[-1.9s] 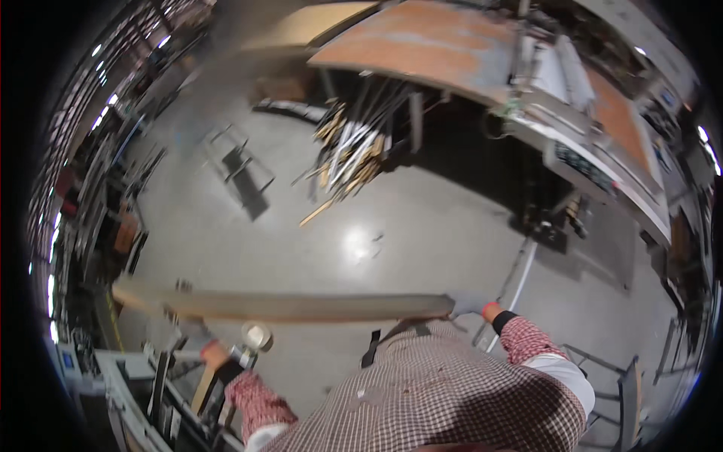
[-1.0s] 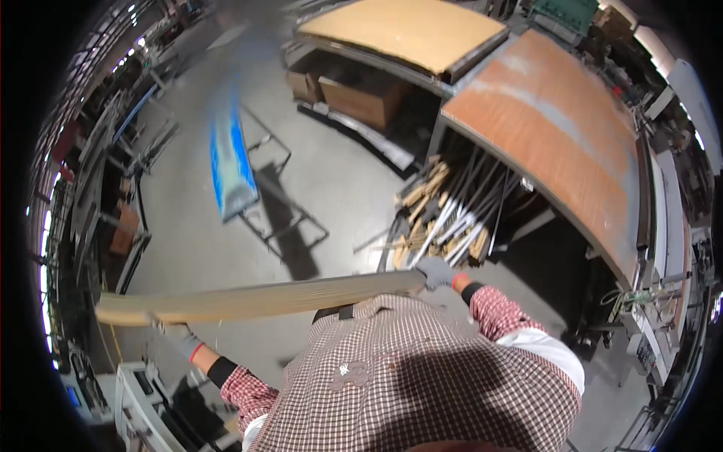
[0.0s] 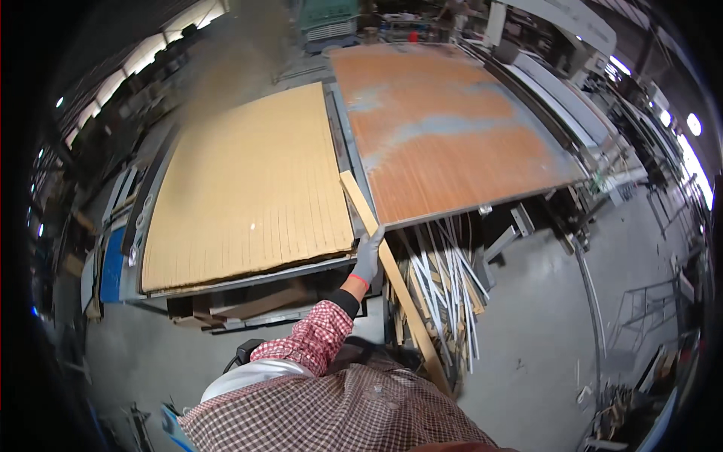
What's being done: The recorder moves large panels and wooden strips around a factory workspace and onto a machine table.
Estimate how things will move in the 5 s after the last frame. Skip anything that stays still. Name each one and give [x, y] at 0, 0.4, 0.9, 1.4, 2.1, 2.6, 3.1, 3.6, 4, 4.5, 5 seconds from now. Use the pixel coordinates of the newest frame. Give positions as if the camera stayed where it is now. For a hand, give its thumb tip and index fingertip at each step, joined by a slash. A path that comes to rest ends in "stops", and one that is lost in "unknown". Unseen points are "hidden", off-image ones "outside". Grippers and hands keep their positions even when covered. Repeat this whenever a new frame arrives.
long narrow bundle of cardboard strips: [404, 296] [396, 289] [387, 335] [372, 329] [374, 305] [372, 279] [368, 267] [367, 271] [360, 234] [346, 167] [339, 156]
left hand: [381, 228]/[381, 227] [381, 224]/[382, 224] [380, 256]/[384, 266] [386, 276]/[394, 278] [387, 287]/[393, 281] [405, 249]/[404, 235] [387, 245]/[381, 229] [388, 296]/[390, 296] [377, 274]/[391, 279] [309, 319]/[319, 321] [263, 304]/[269, 306]
right hand: [449, 427]/[461, 426] [434, 447]/[441, 446] outside outside outside/[416, 437] [417, 427]/[416, 414] [409, 425]/[407, 409] [411, 429]/[409, 411] [389, 339]/[387, 333] [368, 237]/[364, 241] [370, 231]/[373, 237]

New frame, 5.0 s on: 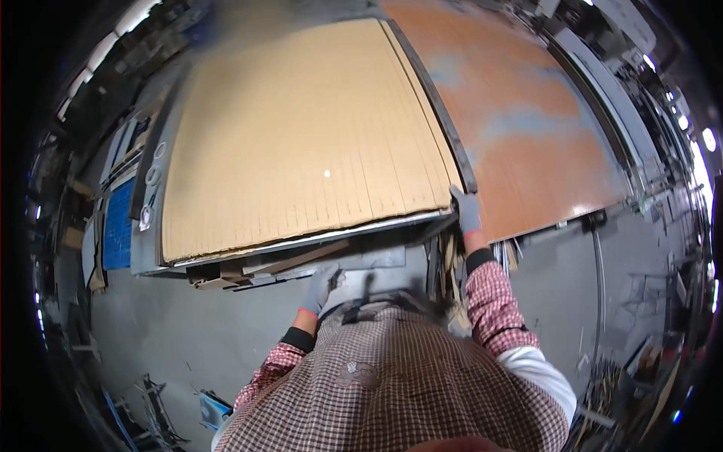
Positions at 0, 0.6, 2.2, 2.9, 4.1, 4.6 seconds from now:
dark steel square bar: [436, 99] [439, 81] hidden hidden hidden [402, 53]
left hand: [333, 263]/[339, 265] [245, 187]/[254, 185] [171, 161]/[163, 169] [203, 324]/[202, 326] [147, 358]/[150, 361] [107, 173]/[108, 173]
right hand: [456, 188]/[454, 193] [468, 149]/[472, 142] [387, 41]/[393, 37] [178, 249]/[175, 244] [87, 260]/[89, 260] [122, 154]/[123, 150]

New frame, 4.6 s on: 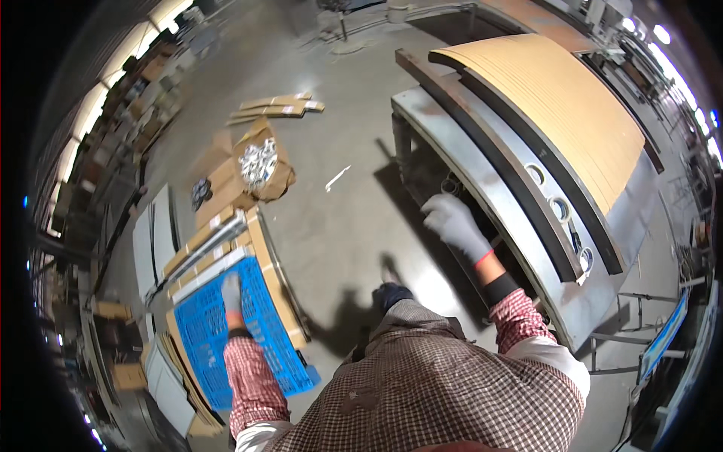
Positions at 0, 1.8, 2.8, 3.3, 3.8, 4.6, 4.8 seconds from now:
long dark steel bar: [503, 158] [461, 29] [494, 55] [494, 54] [490, 71] [505, 65] [505, 63]
large stack of slit cardboard: [565, 102] [565, 102] [565, 102] [565, 102] [541, 105] [564, 106] [571, 109]
left hand: [237, 279]/[238, 278] outside [531, 41]/[535, 49] [531, 39]/[536, 47] [544, 45]/[548, 53] stops
right hand: [433, 217]/[429, 207] [455, 42]/[463, 62] [405, 82]/[413, 92] [403, 93]/[405, 104] [431, 83]/[426, 95] [438, 70]/[437, 82] [421, 87]/[422, 96]

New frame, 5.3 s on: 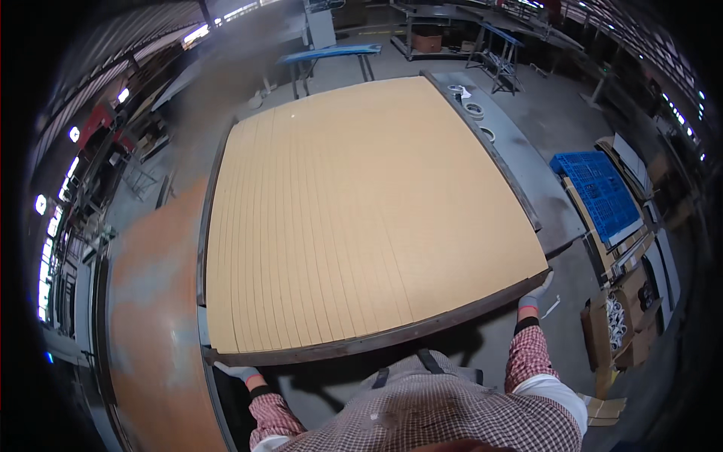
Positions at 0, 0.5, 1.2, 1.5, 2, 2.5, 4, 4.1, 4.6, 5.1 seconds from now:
long dark steel bar: [395, 336] [405, 329] [396, 327] [402, 319] [400, 331] [390, 325] [378, 298] [368, 301] [357, 284] [356, 284]
large stack of slit cardboard: [356, 203] [371, 208] [361, 214] [371, 213] [369, 219] [356, 222] [356, 197] [342, 199] [331, 189] [329, 188]
left hand: [214, 364]/[216, 351] [210, 354]/[211, 343] [200, 344]/[198, 340] [198, 335]/[203, 331] [202, 338]/[208, 338] [192, 337]/[195, 334] [210, 307]/[213, 305] [198, 314]/[201, 310] [200, 303]/[203, 303] [201, 301]/[203, 301]
right hand: [552, 276]/[544, 266] [554, 271]/[547, 262] [553, 255]/[548, 254] [558, 245]/[553, 246] [560, 245]/[552, 243] [552, 232]/[541, 228] [556, 229]/[557, 223] [556, 220]/[552, 218] [557, 208]/[557, 204] [551, 199]/[544, 197]

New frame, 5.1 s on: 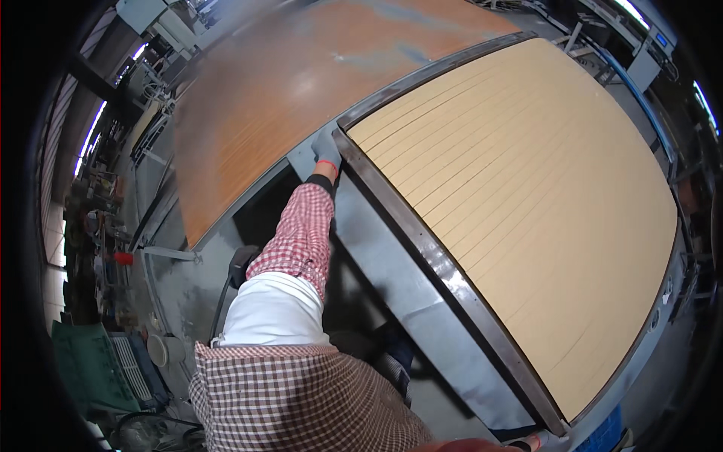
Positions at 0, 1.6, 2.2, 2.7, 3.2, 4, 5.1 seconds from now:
long dark steel bar: [450, 275] [392, 321] [344, 404] [470, 358] [529, 269] [529, 269] hidden
dark steel square bar: [435, 70] [435, 70] [435, 70] [435, 70] [543, 59] [569, 55] [503, 55]
dark steel square bar: [664, 294] [664, 294] [664, 294] [664, 294] [651, 332] [673, 275] [659, 308]
large stack of slit cardboard: [537, 192] [571, 191] [571, 191] [571, 191] [571, 191] [579, 192] [536, 210]
left hand: [334, 127]/[337, 129] [283, 176]/[290, 178] [233, 233]/[244, 230] [268, 138]/[271, 134] [374, 104]/[364, 100] [444, 75]/[433, 76] [408, 97]/[400, 80]
right hand: [579, 435]/[582, 425] [543, 450]/[546, 446] outside [575, 426]/[577, 422] [576, 440]/[585, 438] [637, 344]/[633, 351] [594, 395]/[595, 398]

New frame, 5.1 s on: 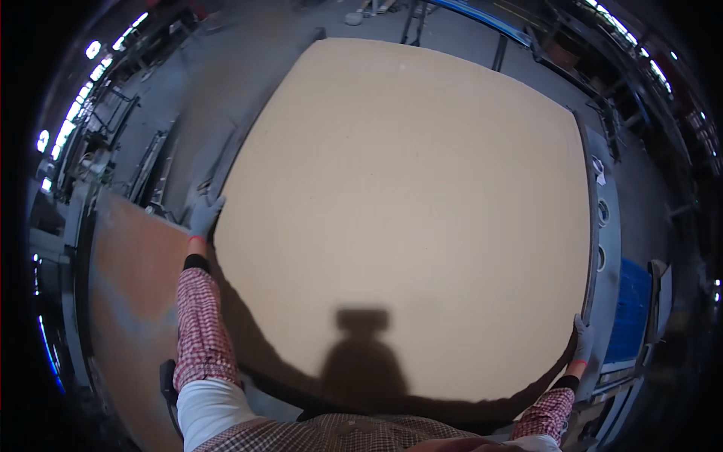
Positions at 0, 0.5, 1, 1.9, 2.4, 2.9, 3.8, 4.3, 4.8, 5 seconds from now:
long dark steel bar: hidden [383, 427] outside [426, 438] [422, 427] [365, 407] [331, 375] [315, 426] outside outside
dark steel square bar: [243, 136] [233, 210] [233, 210] [233, 210] [233, 210] [233, 210] [233, 210] [233, 210] [233, 210] hidden
large stack of slit cardboard: [407, 203] [417, 225] [417, 225] [417, 225] [408, 219] [415, 210] [409, 197] [425, 187] stops
left hand: [221, 202]/[206, 187] [184, 313]/[186, 306] [176, 315]/[173, 307] [190, 314]/[186, 298] [176, 293]/[178, 285] [189, 284]/[189, 280] [187, 276]/[191, 272] [183, 317]/[187, 312] [225, 424]/[226, 420] outside
right hand: [577, 316]/[581, 313] [558, 400]/[557, 397] [576, 421]/[571, 413] [570, 392]/[568, 383] [565, 384]/[563, 380] [569, 382]/[570, 370] [583, 359]/[587, 354] [563, 400]/[564, 390] [576, 392]/[574, 379] [602, 358]/[597, 347]

